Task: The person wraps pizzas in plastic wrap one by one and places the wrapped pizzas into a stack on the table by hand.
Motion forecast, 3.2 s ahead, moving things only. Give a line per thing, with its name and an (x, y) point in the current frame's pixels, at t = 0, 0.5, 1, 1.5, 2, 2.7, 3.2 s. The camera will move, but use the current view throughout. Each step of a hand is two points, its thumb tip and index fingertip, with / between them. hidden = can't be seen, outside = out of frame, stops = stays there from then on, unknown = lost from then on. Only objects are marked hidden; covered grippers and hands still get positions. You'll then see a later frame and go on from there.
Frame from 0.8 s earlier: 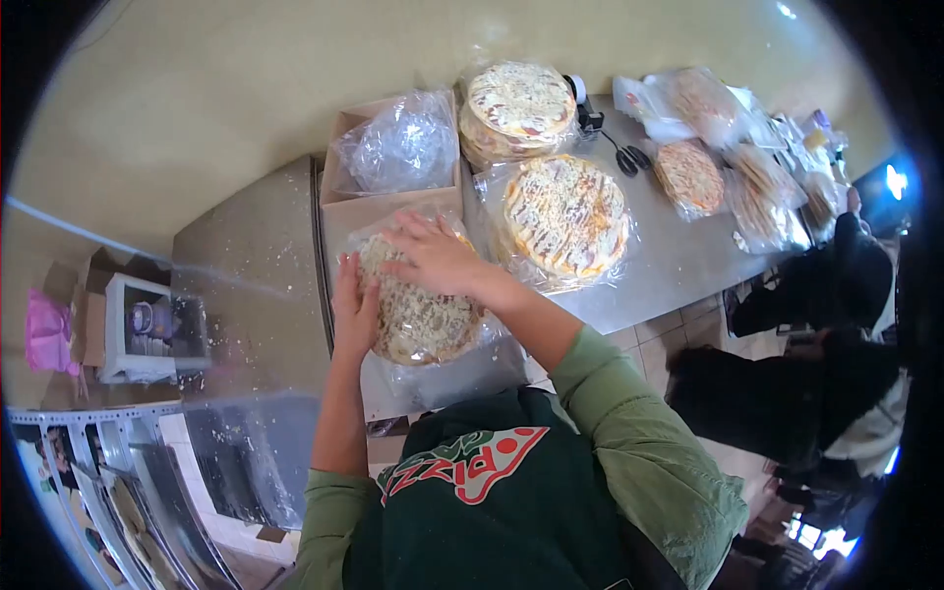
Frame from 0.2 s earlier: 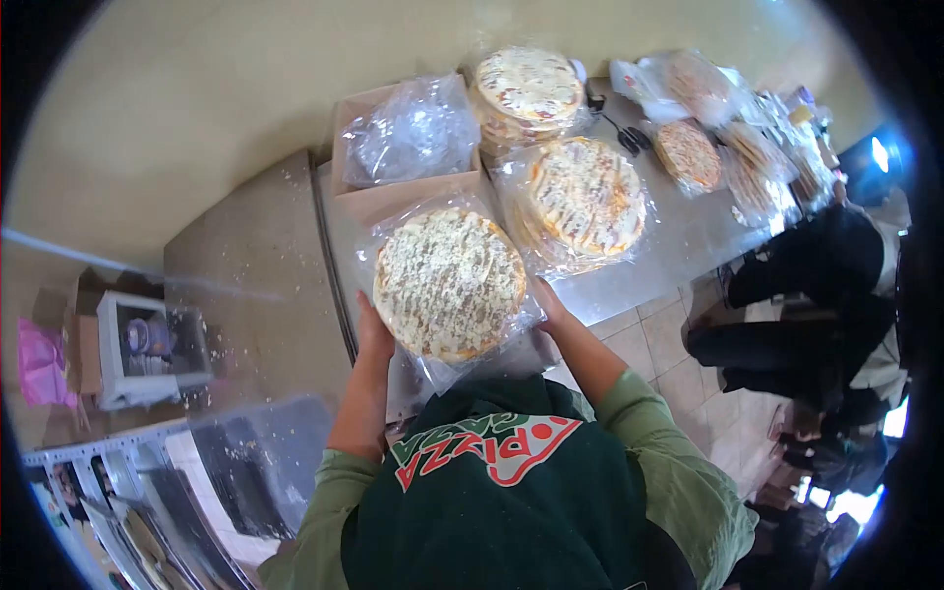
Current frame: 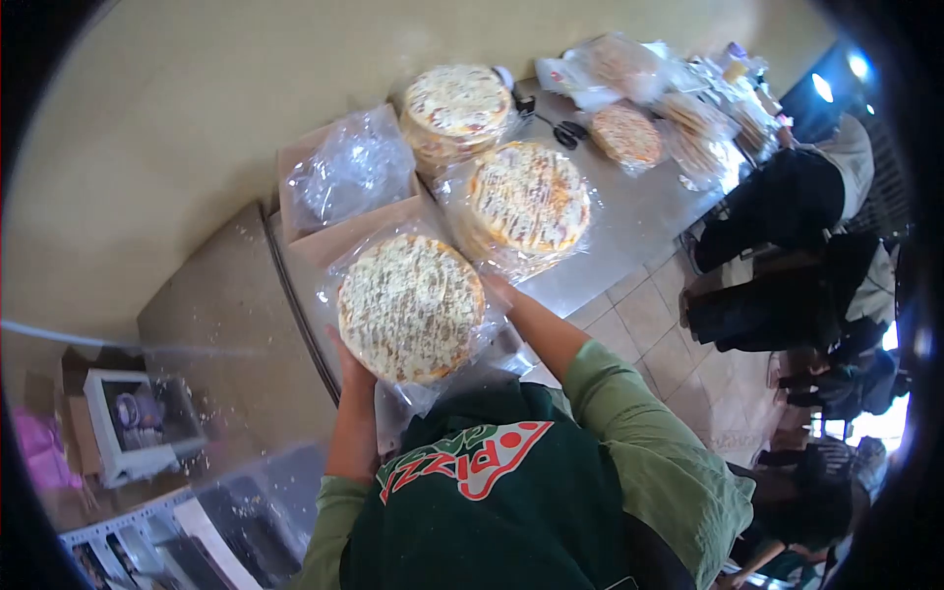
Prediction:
stack of plastic-wrapped cheese pizzas: (411, 308) (407, 313) (376, 297) (620, 115) (605, 170) (594, 145) (594, 145)
left hand: (328, 322)/(359, 297) (340, 329)/(366, 307) (284, 301)/(315, 270) (597, 79)/(609, 83) (580, 131)/(599, 137) (584, 115)/(552, 115) (669, 175)/(670, 141)
right hand: (460, 264)/(443, 276) (452, 243)/(424, 264) (489, 188)/(422, 224) (692, 77)/(654, 78) (643, 141)/(618, 147) (661, 108)/(647, 89) (612, 114)/(596, 96)

